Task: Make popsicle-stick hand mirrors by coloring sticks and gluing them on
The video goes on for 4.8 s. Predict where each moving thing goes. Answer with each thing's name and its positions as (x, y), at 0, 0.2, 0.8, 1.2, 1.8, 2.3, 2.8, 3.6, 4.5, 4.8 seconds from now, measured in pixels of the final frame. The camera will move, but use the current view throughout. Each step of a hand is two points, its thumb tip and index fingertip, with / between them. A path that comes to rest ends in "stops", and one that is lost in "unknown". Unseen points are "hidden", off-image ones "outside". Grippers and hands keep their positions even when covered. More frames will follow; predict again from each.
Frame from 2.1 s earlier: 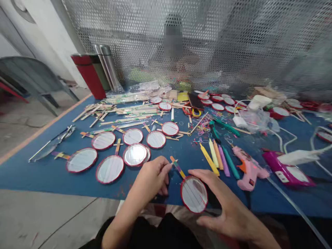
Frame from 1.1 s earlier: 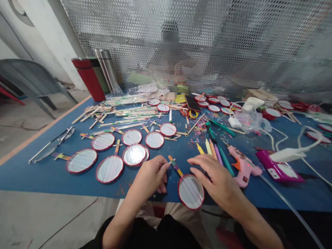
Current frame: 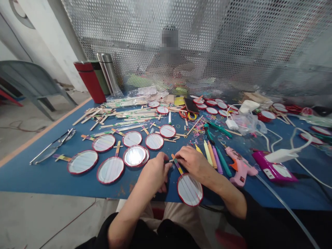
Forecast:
round red-rimmed mirror: (190, 190) (190, 190) (190, 190) (190, 190) (191, 188) (192, 189) (189, 192) (187, 189) (185, 181) (186, 182)
cross-shaped popsicle-stick handle: (177, 164) (177, 163) (180, 161) (182, 157) stops
left hand: (169, 164)/(170, 163) (168, 164)/(169, 159) (166, 167)/(168, 167) (190, 203)/(181, 178) (193, 210)/(182, 175) (193, 203)/(182, 172) (195, 210)/(183, 171) (179, 201)/(184, 170) (177, 191)/(184, 160) (178, 192)/(183, 161)
right hand: (177, 157)/(176, 160) (178, 156)/(177, 159) (186, 154)/(179, 154) (192, 209)/(194, 171) (185, 201)/(193, 170) (187, 198)/(198, 167) (181, 208)/(197, 169) (181, 201)/(199, 174) (180, 189)/(196, 167) (180, 189)/(199, 168)

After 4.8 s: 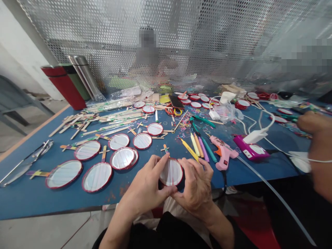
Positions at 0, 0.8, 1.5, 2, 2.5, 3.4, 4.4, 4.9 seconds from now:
round red-rimmed mirror: (171, 173) (171, 174) (170, 175) (171, 176) (170, 176) (166, 171) stops
left hand: (170, 186)/(171, 155) (174, 187)/(171, 156) (181, 192)/(170, 157) (183, 196)/(170, 159) (178, 204)/(169, 161) (174, 185)/(167, 160) (172, 180)/(165, 158) (174, 182)/(167, 160)
right hand: (169, 182)/(183, 159) (171, 184)/(181, 156) (171, 187)/(180, 154) (172, 198)/(176, 154) (169, 199)/(174, 161) (187, 176)/(185, 157) (189, 178)/(181, 175) (177, 187)/(173, 191)

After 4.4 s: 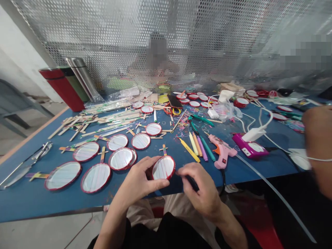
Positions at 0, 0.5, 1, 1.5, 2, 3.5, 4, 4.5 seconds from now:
round red-rimmed mirror: (163, 169) (165, 170) (155, 163) (150, 162) (155, 169) (147, 171) (152, 177) (139, 171)
cross-shaped popsicle-stick handle: (164, 150) (164, 150) (165, 156) (162, 153) (164, 150) (157, 154) (158, 151) (169, 148)
left hand: (170, 179)/(163, 158) (172, 181)/(165, 160) (159, 172)/(154, 152) (153, 171)/(146, 149) (159, 181)/(156, 156) (146, 184)/(149, 156) (147, 200)/(156, 160) (136, 190)/(140, 154)
right hand: (187, 177)/(179, 174) (174, 187)/(171, 191) (174, 184)/(168, 184) (177, 179)/(168, 173) (168, 175)/(163, 177) (168, 167)/(167, 166) (164, 167)/(161, 170) (175, 158)/(173, 166)

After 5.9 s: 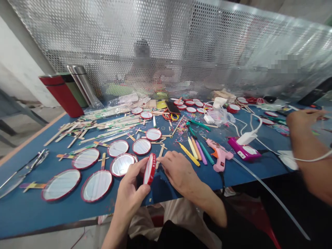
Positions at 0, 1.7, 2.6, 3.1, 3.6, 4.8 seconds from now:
round red-rimmed mirror: (150, 169) (131, 172) (156, 172) (175, 197) (175, 202) (178, 205)
cross-shaped popsicle-stick handle: (161, 154) (174, 158) stops
pink hot glue gun: (220, 154) (220, 154) (220, 154) (220, 153) (222, 152) (224, 172)
left hand: (150, 178)/(149, 158) (135, 181)/(138, 158) (159, 186)/(155, 159) (180, 230)/(174, 179) (182, 232)/(175, 184) (183, 232)/(180, 189)
right hand: (163, 166)/(157, 161) (182, 165)/(177, 168) (180, 171)/(176, 171) (218, 159)/(226, 169) (222, 159)/(225, 165) (218, 182)/(216, 188)

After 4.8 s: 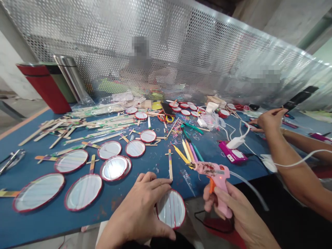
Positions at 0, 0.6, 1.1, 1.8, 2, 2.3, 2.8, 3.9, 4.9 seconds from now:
round red-rimmed mirror: (171, 209) (172, 206) (174, 199) (166, 178) (157, 168) stops
pink hot glue gun: (216, 176) (220, 165) (211, 167) (193, 164) (192, 164) (192, 164) (192, 163) (192, 164) (193, 168)
left hand: (176, 237)/(173, 193) (178, 234)/(174, 189) (181, 225)/(173, 185) (175, 191)/(163, 165) (164, 173)/(153, 158) (160, 169)/(148, 155) (161, 170)/(149, 156) stops
right hand: (210, 185)/(207, 191) (207, 173)/(207, 168) (206, 171)/(197, 173) (191, 167)/(187, 177) (189, 167)/(185, 176) (189, 167)/(185, 176) (189, 167)/(187, 180) (188, 169)/(183, 171) (190, 173)/(185, 178)

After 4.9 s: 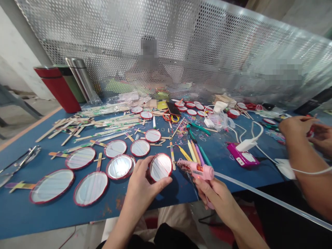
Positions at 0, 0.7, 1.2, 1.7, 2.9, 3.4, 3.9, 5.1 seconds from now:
pink hot glue gun: (199, 171) (200, 175) (202, 177) (203, 179) hidden hidden (202, 177) (227, 154)
right hand: (195, 176)/(190, 181) (197, 179)/(190, 180) (199, 184)/(198, 197) (200, 187)/(208, 210) unknown

